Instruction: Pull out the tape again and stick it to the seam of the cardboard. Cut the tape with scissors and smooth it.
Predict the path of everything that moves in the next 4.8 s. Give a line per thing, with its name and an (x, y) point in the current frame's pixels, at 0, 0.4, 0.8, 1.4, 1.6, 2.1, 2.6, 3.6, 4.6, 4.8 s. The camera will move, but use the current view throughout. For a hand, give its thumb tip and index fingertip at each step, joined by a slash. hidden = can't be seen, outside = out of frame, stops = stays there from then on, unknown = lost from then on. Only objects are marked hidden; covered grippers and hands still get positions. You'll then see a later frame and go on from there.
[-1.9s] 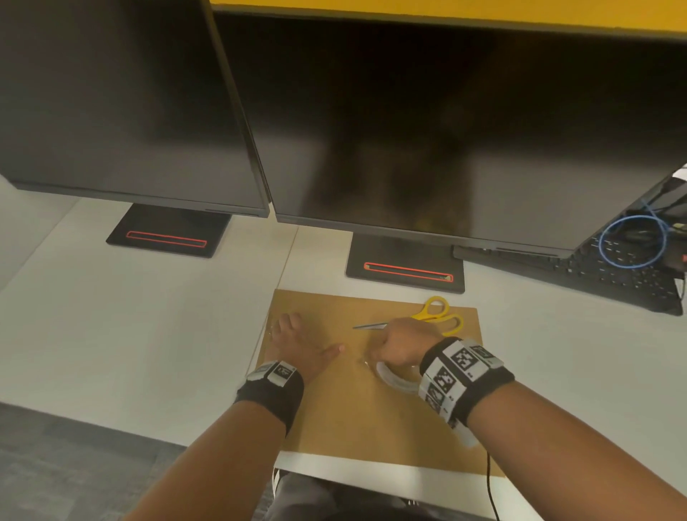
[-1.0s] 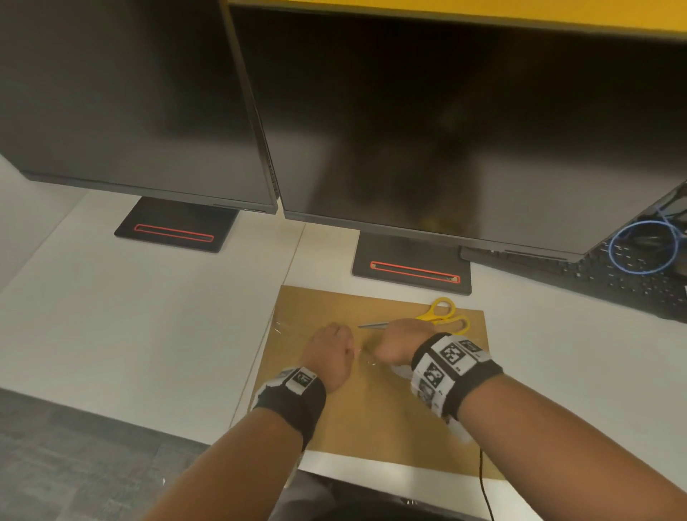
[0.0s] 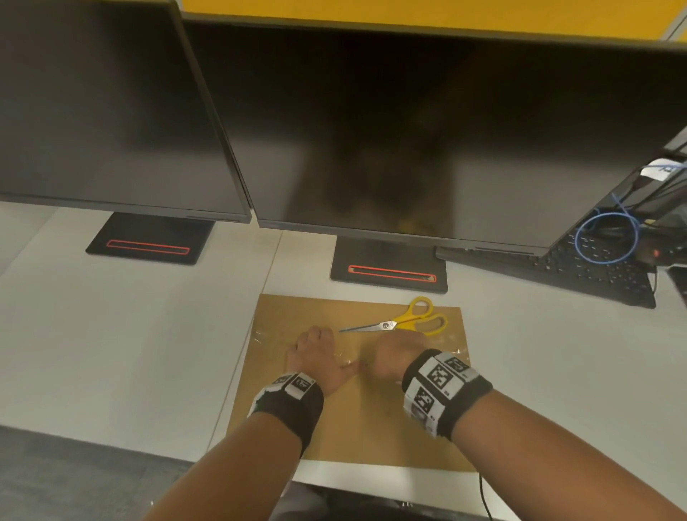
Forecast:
yellow-handled scissors: (400, 322) (400, 322) (400, 322) (400, 322) (400, 322) (396, 324) (405, 329) (432, 384) (420, 383) (420, 383)
roll of clear tape: (401, 369) (403, 369) (405, 374) (403, 361) (391, 356) (375, 349) (381, 346) (372, 344) (376, 342) (371, 339)
left hand: (362, 358)/(328, 338) (353, 355)/(333, 342) (369, 359)/(338, 346) (373, 379)/(374, 349) (383, 355)/(379, 340) (360, 341)/(355, 335) (368, 333)/(365, 331) (355, 333)/(350, 334) stops
right hand: (367, 359)/(385, 363) (382, 368)/(400, 364) (376, 365)/(400, 377) (393, 348)/(378, 344) (371, 346)/(365, 338) (432, 324)/(412, 309) (431, 335)/(405, 312) (461, 403)/(431, 374) (444, 391)/(417, 375) (445, 391)/(418, 377)

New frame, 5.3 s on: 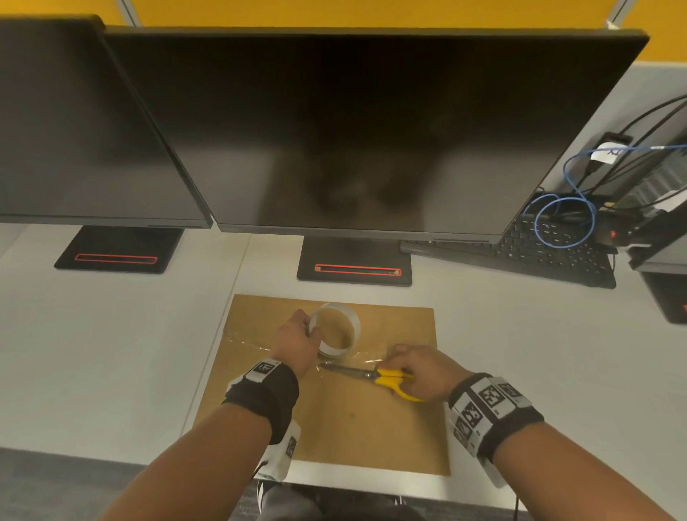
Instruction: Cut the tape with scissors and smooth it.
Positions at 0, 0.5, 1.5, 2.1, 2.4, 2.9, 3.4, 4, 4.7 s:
yellow-handled scissors: (382, 376) (392, 351) (270, 340) (224, 349) (212, 343) (176, 346) (182, 359) (184, 346) (178, 357)
roll of clear tape: (335, 330) (316, 346) (318, 385) (323, 385) (323, 385) (322, 384) (323, 383) (322, 385) (339, 417)
left hand: (316, 325)/(312, 327) (306, 325)/(303, 329) (270, 314)/(276, 312) (230, 340)/(225, 335) (220, 334)/(211, 331) (180, 342)/(180, 340) (180, 345)/(183, 346) (191, 333)/(184, 328) (308, 365)/(334, 345)
right hand: (396, 386)/(375, 369) (401, 367)/(390, 338) (313, 358)/(307, 336) (322, 356)/(309, 351) (316, 354)/(308, 351) (318, 355)/(307, 354) (319, 356)/(309, 356) (316, 358)/(309, 358) (343, 374)/(340, 363)

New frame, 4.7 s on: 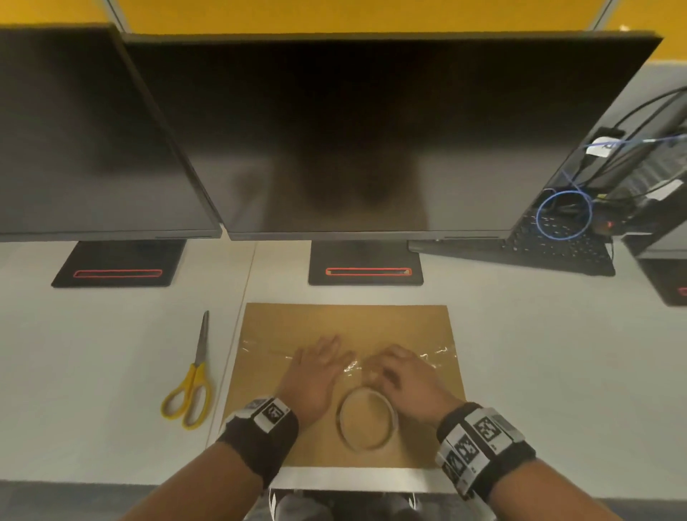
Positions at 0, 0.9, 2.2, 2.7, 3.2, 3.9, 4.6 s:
roll of clear tape: (365, 419) (365, 419) (365, 419) (365, 419) (365, 419) (370, 407) (479, 353)
left hand: (331, 371)/(355, 348) (331, 381)/(365, 360) (283, 379)/(268, 347) (285, 379)/(266, 342) (292, 371)/(265, 340) (356, 364)/(357, 334) (366, 357)/(354, 323)
right hand: (369, 377)/(362, 366) (411, 378)/(416, 338) (335, 377)/(334, 365) (341, 374)/(336, 359) (341, 380)/(333, 369) (374, 378)/(367, 375) (513, 352)/(506, 348)

